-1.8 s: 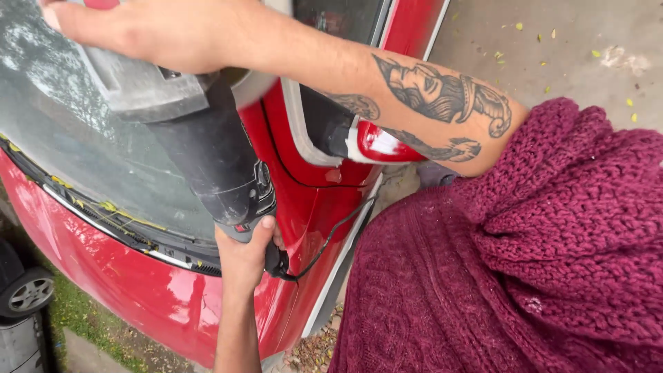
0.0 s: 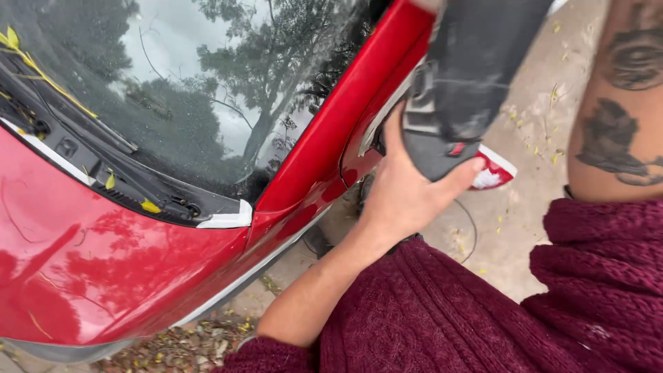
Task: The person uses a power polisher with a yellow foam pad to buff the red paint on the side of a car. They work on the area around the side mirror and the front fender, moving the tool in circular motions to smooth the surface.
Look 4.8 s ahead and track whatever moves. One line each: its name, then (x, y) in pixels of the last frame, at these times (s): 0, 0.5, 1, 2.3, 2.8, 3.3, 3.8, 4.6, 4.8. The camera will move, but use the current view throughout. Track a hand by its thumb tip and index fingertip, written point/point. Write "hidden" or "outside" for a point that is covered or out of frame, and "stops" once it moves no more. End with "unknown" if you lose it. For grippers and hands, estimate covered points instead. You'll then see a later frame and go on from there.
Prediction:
grey power polisher with yellow pad: (482, 41) (441, 127) (330, 229) outside (421, 46) (357, 163) (407, 125) (368, 178) (377, 156)
left hand: (479, 163)/(412, 97) (423, 252)/(376, 191) (343, 312)/(316, 270) (560, 94)/(492, 40) (409, 182)/(377, 150) (361, 248)/(331, 217) (384, 215)/(338, 179) (365, 253)/(323, 224) (375, 245)/(334, 211)

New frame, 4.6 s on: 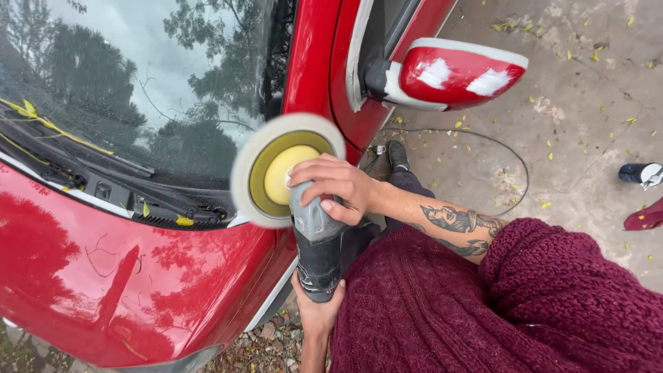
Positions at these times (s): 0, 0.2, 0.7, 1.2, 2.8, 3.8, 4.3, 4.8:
grey power polisher with yellow pad: (312, 223) (304, 210) (257, 145) (185, 5) (68, 97) (194, 203) outside (213, 224)
left hand: (341, 282)/(298, 263) (341, 278)/(297, 255) (309, 256)/(248, 214) (290, 211)/(235, 174) (209, 251)/(187, 234) (276, 280)/(221, 256) (262, 220)/(171, 170) (287, 302)/(242, 278)
right hand: (325, 204)/(310, 202) (310, 184)/(292, 184) (249, 63)/(208, 62) outside unknown

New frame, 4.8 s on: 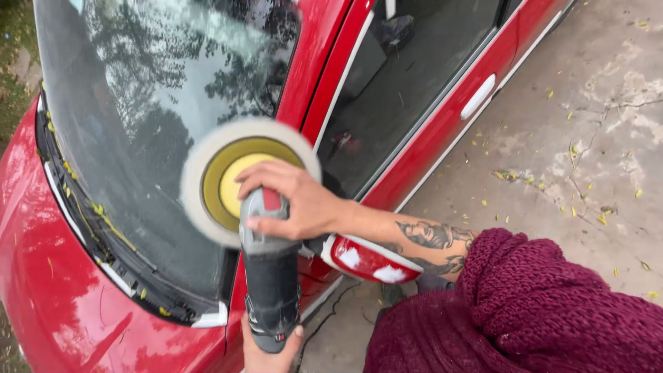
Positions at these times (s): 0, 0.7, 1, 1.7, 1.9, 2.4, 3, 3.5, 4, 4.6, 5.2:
grey power polisher with yellow pad: (267, 243) outside outside outside (380, 361) (435, 351) (410, 364) (417, 364) (410, 358) (399, 360) (417, 358)
left hand: (298, 342)/(263, 310) outside unknown
right hand: (253, 225)/(249, 199) outside/(263, 370) outside (364, 370)/(362, 361) (376, 351)/(373, 339) (454, 346)/(446, 336) (434, 356)/(427, 347) (448, 358)/(441, 351) (455, 360)/(445, 351) (447, 365)/(437, 356) (462, 355)/(450, 345)

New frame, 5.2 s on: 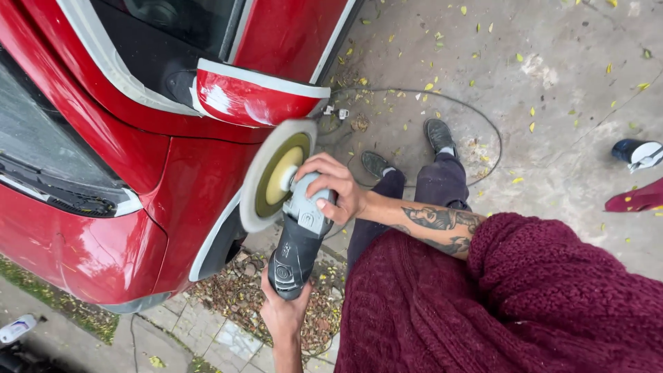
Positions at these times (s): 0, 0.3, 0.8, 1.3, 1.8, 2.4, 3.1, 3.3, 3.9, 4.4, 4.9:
grey power polisher with yellow pad: (300, 212) (307, 208) (292, 222) (321, 200) (294, 212) (304, 198) (323, 197) (301, 200) (327, 203) (268, 228) (292, 233)
left hand: (308, 286)/(263, 270) (307, 288)/(259, 271) (306, 288)/(259, 277) (320, 258)/(281, 240) (308, 258)/(267, 247) (330, 243)/(292, 232) (343, 244)/(307, 224) (335, 248)/(296, 232) (351, 262)/(314, 234) (321, 285)/(286, 261) (332, 303)/(303, 264)
right hand: (321, 206)/(312, 197) (338, 199)/(328, 185) (309, 215)/(303, 206) (336, 199)/(331, 188) (307, 215)/(300, 206) (303, 204)/(297, 195) (312, 201)/(309, 189) (286, 210)/(281, 198) (316, 203)/(312, 191) (225, 224)/(216, 213) (262, 224)/(258, 217)

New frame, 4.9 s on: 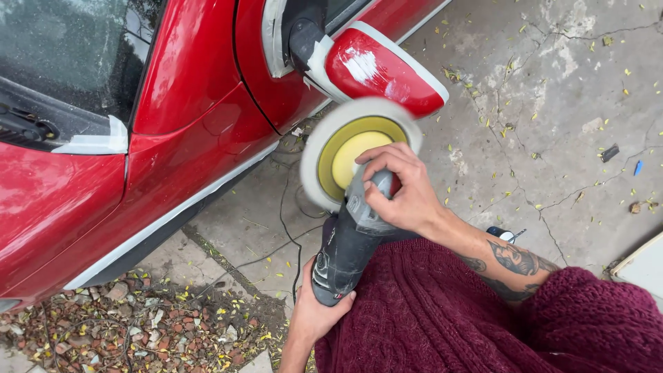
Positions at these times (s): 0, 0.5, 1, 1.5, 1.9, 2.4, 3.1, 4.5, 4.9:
grey power polisher with yellow pad: (359, 212) (274, 202) (284, 222) (210, 230) (63, 287) (51, 290) (201, 221) (254, 154) (258, 147)
left hand: (353, 298)/(320, 255) (317, 304)/(276, 273) (298, 330)/(268, 285) (268, 314)/(219, 278) (191, 299)/(134, 299) (223, 289)/(172, 295) (280, 273)/(234, 266) (236, 278)/(177, 235) (230, 274)/(167, 230)
right hand: (370, 187)/(370, 180) (244, 157)/(239, 151) (256, 176)/(257, 170) (182, 220)/(169, 210) (146, 273)/(116, 250) (405, 106)/(402, 88) (419, 84)/(395, 68) (283, 114)/(289, 81) (292, 110)/(295, 77)

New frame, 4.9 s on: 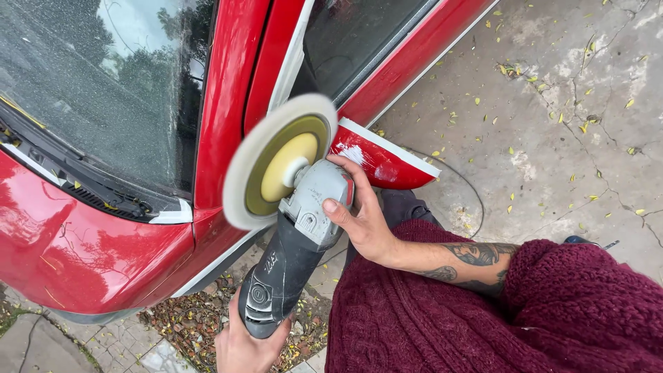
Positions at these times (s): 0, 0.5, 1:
grey power polisher with yellow pad: (304, 216) (299, 228) (324, 247)
left hand: (289, 315)/(240, 279) (291, 335)/(240, 298) (338, 340)/(313, 308)
right hand: (326, 205)/(330, 159) (319, 216)/(321, 172) (314, 238)/(319, 195)

